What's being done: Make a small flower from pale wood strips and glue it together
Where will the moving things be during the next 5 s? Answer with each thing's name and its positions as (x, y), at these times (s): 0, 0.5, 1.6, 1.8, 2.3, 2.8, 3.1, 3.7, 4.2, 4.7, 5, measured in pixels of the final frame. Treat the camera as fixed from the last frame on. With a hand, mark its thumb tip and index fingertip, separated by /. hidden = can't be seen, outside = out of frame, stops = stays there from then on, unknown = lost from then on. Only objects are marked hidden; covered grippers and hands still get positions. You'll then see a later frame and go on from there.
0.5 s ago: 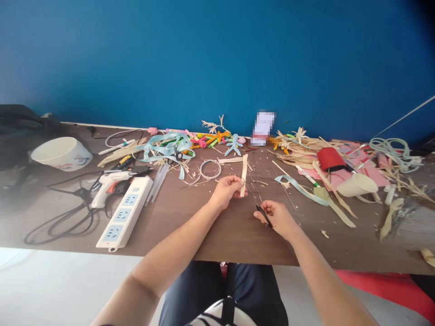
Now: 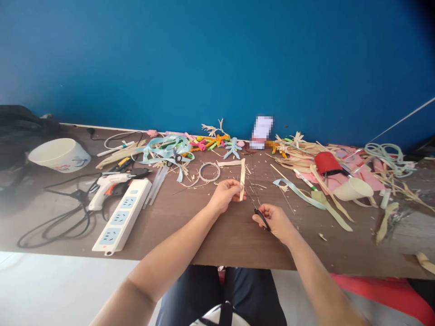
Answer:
black-handled scissors: (257, 210) (257, 210) (259, 209) (260, 209) (268, 209) (258, 202) (254, 205) (254, 207) (252, 205) (252, 203) (256, 196)
left hand: (245, 186)/(241, 188) (244, 187)/(241, 189) (242, 188)/(240, 189) (243, 189)/(240, 190) (243, 193)/(241, 193) (242, 182)/(240, 184) (238, 181)/(238, 182) (236, 179)/(234, 180) (237, 180)/(236, 182) (236, 179)/(235, 181) (239, 173)/(240, 174)
right hand: (251, 217)/(259, 218) (250, 218)/(262, 219) (254, 217)/(263, 218) (256, 217)/(263, 217) (263, 218)/(276, 214) (251, 210)/(263, 211) (247, 212)/(259, 213) (247, 213)/(258, 215) (248, 209)/(255, 214) (247, 207)/(254, 212) (251, 199)/(257, 204)

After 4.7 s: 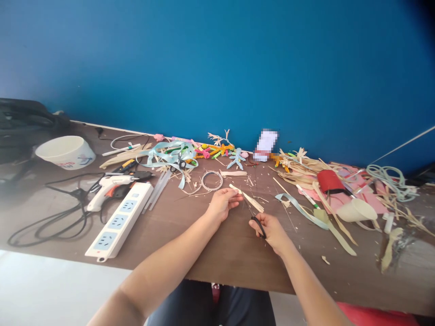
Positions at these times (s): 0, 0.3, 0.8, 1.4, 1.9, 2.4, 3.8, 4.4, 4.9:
black-handled scissors: (254, 217) (258, 209) (269, 206) (262, 191) (259, 194) (261, 194) (260, 194) (261, 215) (261, 215)
pale wood strip bundle: (245, 196) (249, 189) (253, 181) (251, 192) (251, 198) (250, 193) stops
left hand: (239, 191)/(238, 193) (243, 185)/(243, 186) (255, 182)/(254, 183) (254, 194)/(251, 195) (250, 192)/(247, 193) (252, 196)/(251, 194) (250, 194)/(248, 194) (247, 190)/(246, 193) (247, 190)/(246, 193)
right hand: (248, 220)/(255, 226) (253, 213)/(259, 218) (265, 206)/(270, 214) (252, 196)/(261, 193) (250, 200)/(259, 197) (252, 198)/(259, 196) (248, 200)/(257, 197) (256, 222)/(266, 221) (257, 221)/(269, 221)

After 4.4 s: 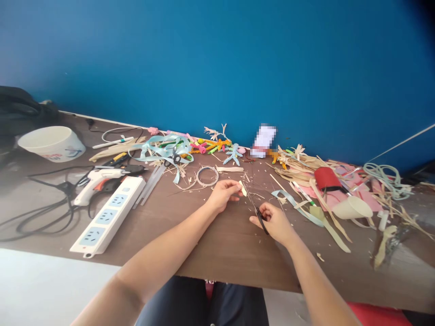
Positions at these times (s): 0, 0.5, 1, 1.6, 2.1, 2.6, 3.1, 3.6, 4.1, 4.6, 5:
black-handled scissors: (256, 211) (256, 211) (258, 211) (258, 211) (257, 209) (257, 210) (256, 209) (256, 209) (255, 208) (260, 197) (261, 195)
left hand: (242, 186)/(242, 188) (242, 186)/(242, 189) (240, 184)/(240, 187) (241, 185)/(241, 187) (241, 185)/(241, 188) (241, 185)/(241, 188) (241, 185)/(240, 188) (242, 187)/(242, 189) (244, 189)/(243, 191) (246, 191)/(244, 193) (246, 195)/(244, 195)
right hand: (250, 218)/(261, 218) (252, 218)/(264, 217) (255, 219)/(267, 219) (254, 219)/(266, 219) (251, 216)/(265, 218) (251, 216)/(265, 217) (251, 215)/(266, 218) (250, 214)/(265, 217) (249, 213)/(263, 216) (250, 199)/(254, 197) (252, 197)/(258, 196)

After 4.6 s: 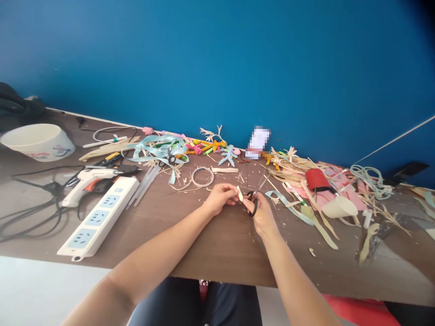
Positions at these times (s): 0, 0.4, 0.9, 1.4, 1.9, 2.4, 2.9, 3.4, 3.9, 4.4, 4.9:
black-handled scissors: (254, 197) (255, 195) (254, 192) (253, 195) (238, 202) (238, 203) (245, 199) (248, 193) stops
pale wood strip bundle: (240, 194) (241, 195) (243, 201) (235, 190) (231, 184) (230, 184) (232, 185) (238, 191) stops
left hand: (241, 191)/(239, 193) (240, 195)/(239, 195) (246, 201)/(245, 201) (238, 187)/(236, 189) (233, 183)/(230, 184) (232, 181)/(229, 183) (233, 182)/(230, 185) (239, 190)/(236, 192) stops
right hand: (244, 199)/(249, 197) (246, 197)/(252, 195) (245, 199)/(252, 194) (242, 197)/(249, 195) (234, 207)/(242, 210) (231, 206)/(242, 212) (238, 199)/(242, 207) (238, 195)/(243, 195) stops

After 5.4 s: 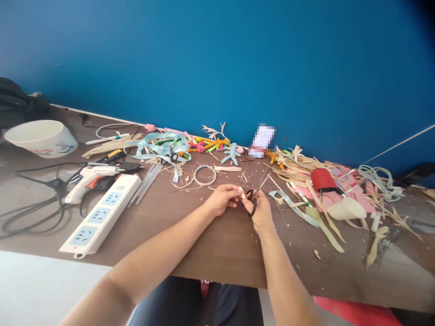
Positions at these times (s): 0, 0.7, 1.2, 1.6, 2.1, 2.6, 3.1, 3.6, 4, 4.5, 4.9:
black-handled scissors: (255, 194) (258, 196) (256, 196) (258, 196) (256, 198) (257, 197) (257, 196) (259, 197) (261, 200) (263, 211) (263, 211)
right hand: (243, 199)/(248, 196) (246, 198)/(251, 195) (244, 199)/(251, 195) (245, 197)/(250, 196) (245, 200)/(252, 196) (246, 199)/(252, 196) (247, 198)/(253, 196) (246, 197)/(251, 196) (253, 207)/(262, 206) (258, 219)/(273, 219) (257, 219)/(272, 218)

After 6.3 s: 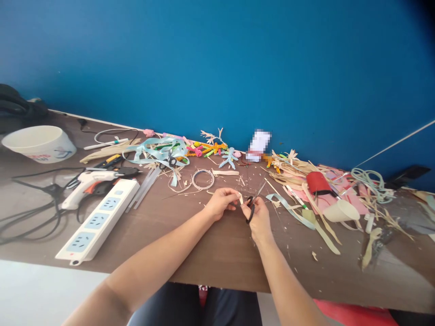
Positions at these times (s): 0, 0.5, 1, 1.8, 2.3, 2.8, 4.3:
black-handled scissors: (253, 202) (258, 202) (254, 204) (260, 203) (258, 211) (241, 220) (303, 230)
pale wood strip bundle: (241, 199) (245, 198) (242, 199) (245, 201) (247, 202) (240, 205) (241, 189)
left hand: (242, 196)/(240, 197) (245, 202)/(245, 200) (245, 201)/(242, 204) (243, 199)/(240, 198) (239, 189)/(240, 204) (241, 199)/(237, 208) (239, 189)/(238, 193)
right hand: (241, 204)/(248, 203) (246, 204)/(250, 202) (243, 205)/(249, 202) (250, 204)/(255, 201) (253, 208)/(257, 205) (247, 217)/(243, 215) (303, 242)/(309, 233)

